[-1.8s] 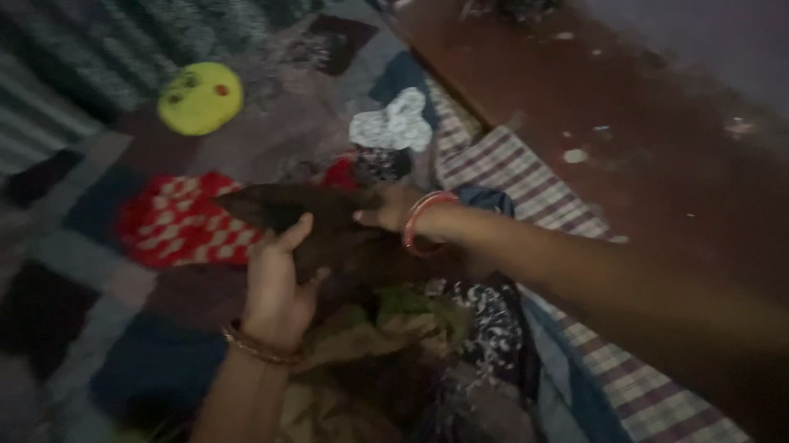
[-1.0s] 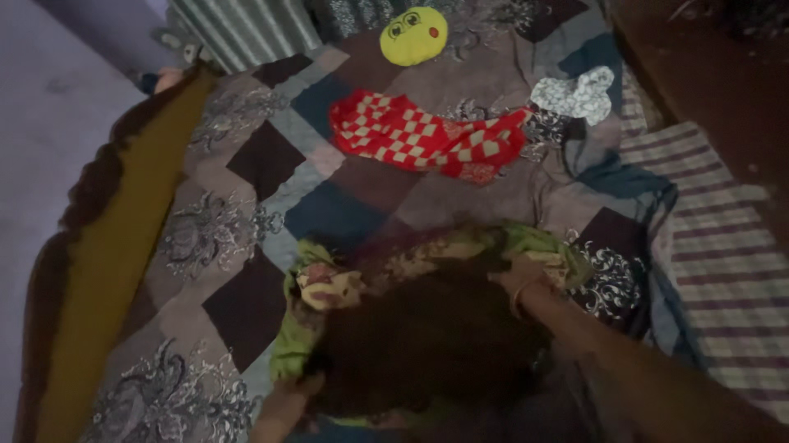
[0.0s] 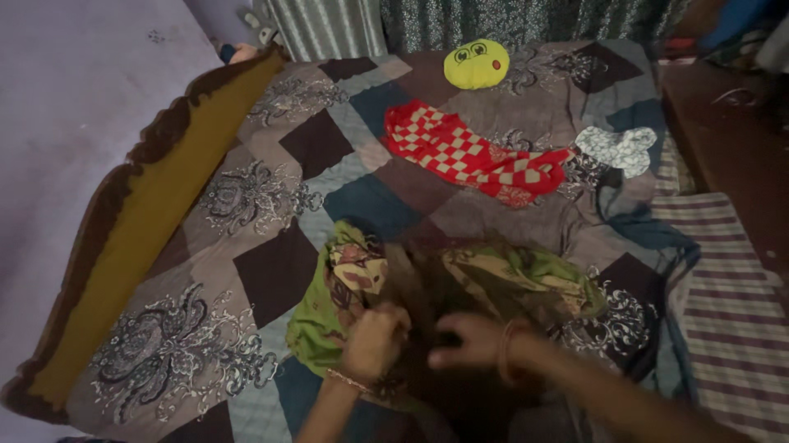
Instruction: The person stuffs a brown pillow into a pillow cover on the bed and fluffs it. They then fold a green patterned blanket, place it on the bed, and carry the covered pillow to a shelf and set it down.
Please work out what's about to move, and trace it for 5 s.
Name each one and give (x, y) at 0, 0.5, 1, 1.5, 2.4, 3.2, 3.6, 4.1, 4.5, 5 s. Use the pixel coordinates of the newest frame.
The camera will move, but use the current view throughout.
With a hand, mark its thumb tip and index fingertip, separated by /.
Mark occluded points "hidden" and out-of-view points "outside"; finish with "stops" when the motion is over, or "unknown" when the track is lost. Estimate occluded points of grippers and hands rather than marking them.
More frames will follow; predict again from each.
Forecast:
brown pillow cover: (450, 338) (464, 324) (470, 300) (478, 341) (426, 357) (462, 375) (444, 355) (465, 292) (452, 310) (418, 329)
teal and beige pillow insert: hidden hidden hidden hidden hidden hidden (439, 289) (444, 224) (449, 284) (422, 307)
left hand: (401, 332)/(405, 318) (409, 366)/(415, 350) (466, 271)/(459, 281) (503, 264)/(508, 248) (423, 319)/(427, 280) (352, 315)/(360, 296) (399, 332)/(392, 323) (357, 244)/(384, 228) (362, 238)/(372, 226) (329, 272)/(344, 258)
right hand: (436, 366)/(438, 330) (477, 389)/(458, 349) (450, 400)/(427, 369) (508, 253)/(492, 237) (465, 301)/(455, 278) (505, 321)/(504, 305) (509, 282)/(510, 263) (501, 272)/(497, 224) (419, 400)/(407, 347) (486, 303)/(500, 291)

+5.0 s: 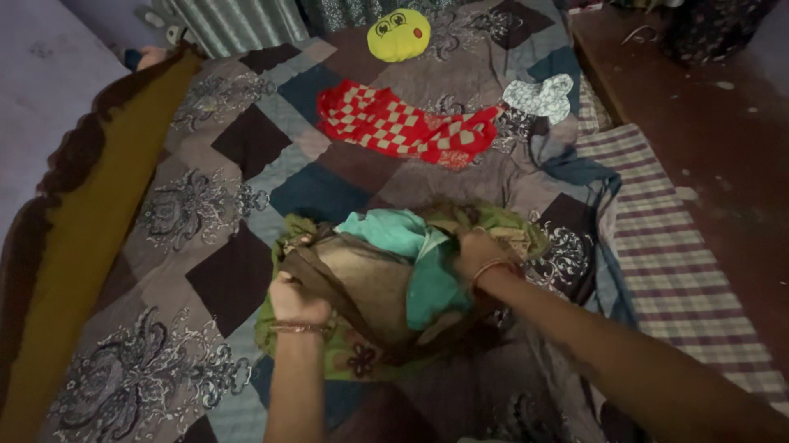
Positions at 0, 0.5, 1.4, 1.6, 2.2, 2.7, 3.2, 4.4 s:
brown pillow cover: (394, 293) (436, 256) (436, 268) (436, 270) (437, 268) (450, 279) (440, 289) (456, 284)
teal and beige pillow insert: (394, 271) (430, 252) (432, 258) (440, 242) (448, 257) (466, 291) hidden (476, 275)
left hand: (292, 258)/(304, 240) (363, 274)/(367, 249) (436, 300)/(439, 258) (425, 240)/(421, 218) (475, 252)/(462, 252) (475, 261)/(474, 251) (465, 272)/(457, 260) (438, 317)/(434, 277)
right hand: (456, 253)/(467, 238) (494, 184)/(505, 186) (496, 195)/(506, 194) (485, 205)/(495, 199) (488, 230)/(488, 226) (540, 212)/(537, 217) (472, 278)/(475, 277) (505, 248)/(515, 241)

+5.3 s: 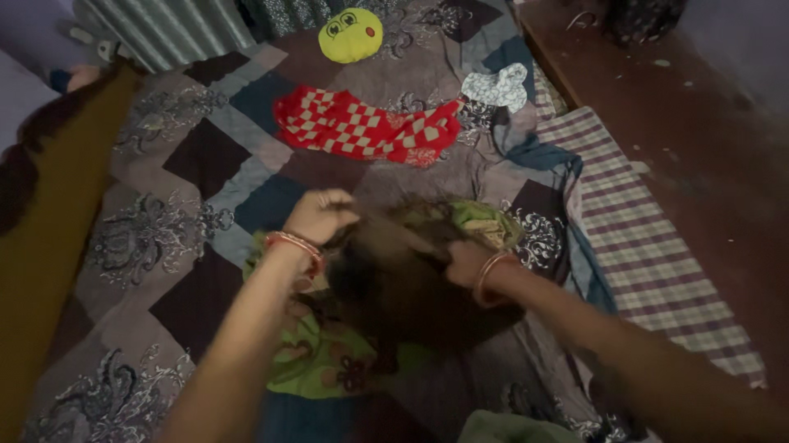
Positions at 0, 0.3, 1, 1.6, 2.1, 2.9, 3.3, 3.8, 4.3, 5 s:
brown pillow cover: (413, 281) (429, 311) (423, 286) (428, 290) (426, 285) (424, 287) (432, 287) (445, 280) (442, 274) (429, 307)
left hand: (361, 215)/(364, 207) (361, 267)/(352, 252) (363, 214)/(363, 203) (376, 215)/(374, 210) (428, 329)/(460, 301) (493, 289)/(496, 249) (462, 311)/(470, 293) (480, 268)/(469, 271) (479, 285)/(468, 287) (419, 275)/(423, 264)
right hand: (450, 274)/(454, 262) (474, 269)/(472, 261) (454, 246)/(454, 251) (465, 276)/(467, 270) (483, 213)/(489, 207) (490, 213)/(485, 209) (489, 216)/(486, 214) (517, 201)/(510, 199) (505, 189)/(502, 192) (434, 297)/(419, 297)

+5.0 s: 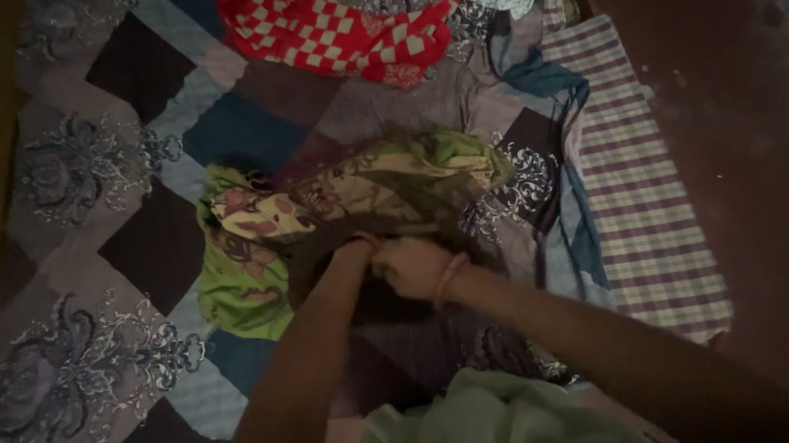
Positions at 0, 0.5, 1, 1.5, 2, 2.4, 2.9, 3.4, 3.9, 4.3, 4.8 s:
brown pillow cover: (394, 277) (399, 278) (407, 296) (415, 287) (404, 296) (408, 297) (367, 282) (371, 279) (371, 296) (380, 285) (359, 280)
left hand: (384, 238)/(388, 224) (370, 262)/(374, 252) (374, 285)/(372, 281) (367, 314)/(367, 312) (339, 310)/(314, 313) (365, 234)/(359, 230) (259, 187)/(267, 192) (257, 201)/(263, 206) (237, 200)/(245, 204) (297, 264)/(297, 232) (255, 278)/(273, 253)
right hand: (397, 272)/(380, 272) (434, 256)/(437, 253) (448, 296)/(444, 281) (463, 272)/(458, 256) (413, 240)/(411, 234) (407, 218)/(403, 215) (331, 211)/(342, 202) (384, 156)/(374, 182) (388, 272)/(382, 211) (442, 182)/(432, 170) (443, 203)/(420, 203)

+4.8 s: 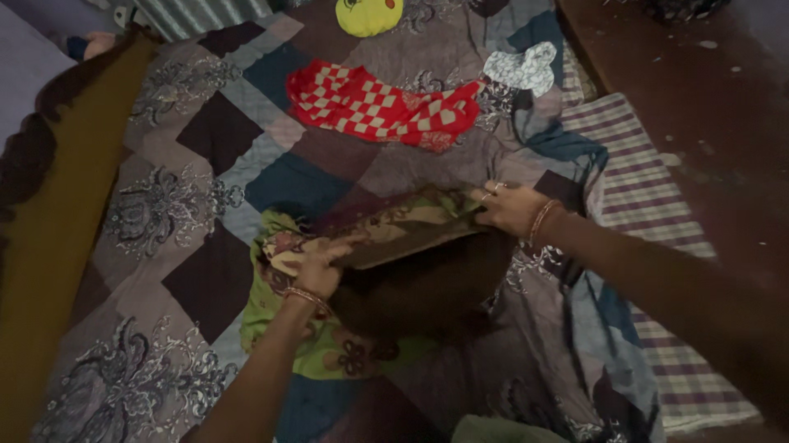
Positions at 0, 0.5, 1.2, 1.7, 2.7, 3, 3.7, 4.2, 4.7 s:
brown pillow cover: (419, 277) (425, 272) (437, 272) (437, 284) (440, 301) (421, 282) (422, 260) (424, 271) (415, 267)
left hand: (334, 266)/(353, 246) (340, 289)/(377, 260) (350, 284)/(364, 243) (423, 252)/(428, 238) (398, 310)/(390, 303) (370, 322)/(358, 300) (419, 249)/(396, 216) (383, 287)/(367, 238) (434, 276)/(405, 203)
right hand: (496, 219)/(477, 218) (505, 223)/(493, 221) (434, 256)/(452, 261) (467, 266)/(471, 266) (463, 272)/(465, 261) (478, 233)/(486, 234) (476, 234)/(480, 207) (484, 246)/(482, 216) (474, 238)/(471, 214)

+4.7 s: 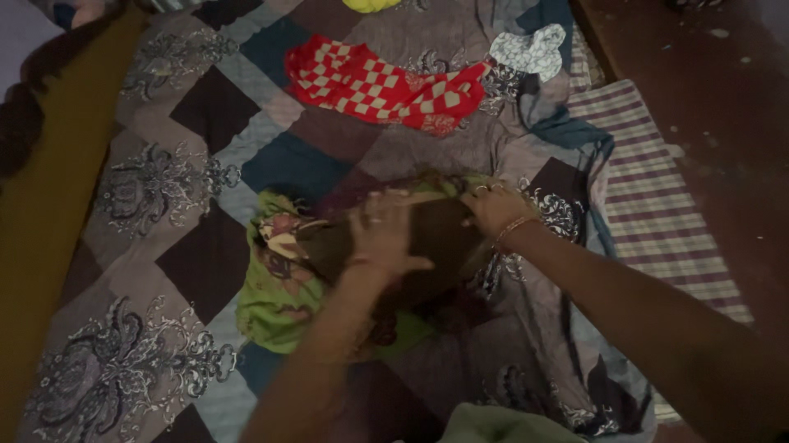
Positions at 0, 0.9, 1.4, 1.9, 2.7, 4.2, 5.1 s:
brown pillow cover: (407, 252) (415, 68) outside hidden hidden hidden hidden
left hand: (426, 262)/(397, 187) (370, 72)/(358, 34) outside unknown
right hand: (467, 224)/(465, 199) (591, 41)/(557, 83) outside unknown

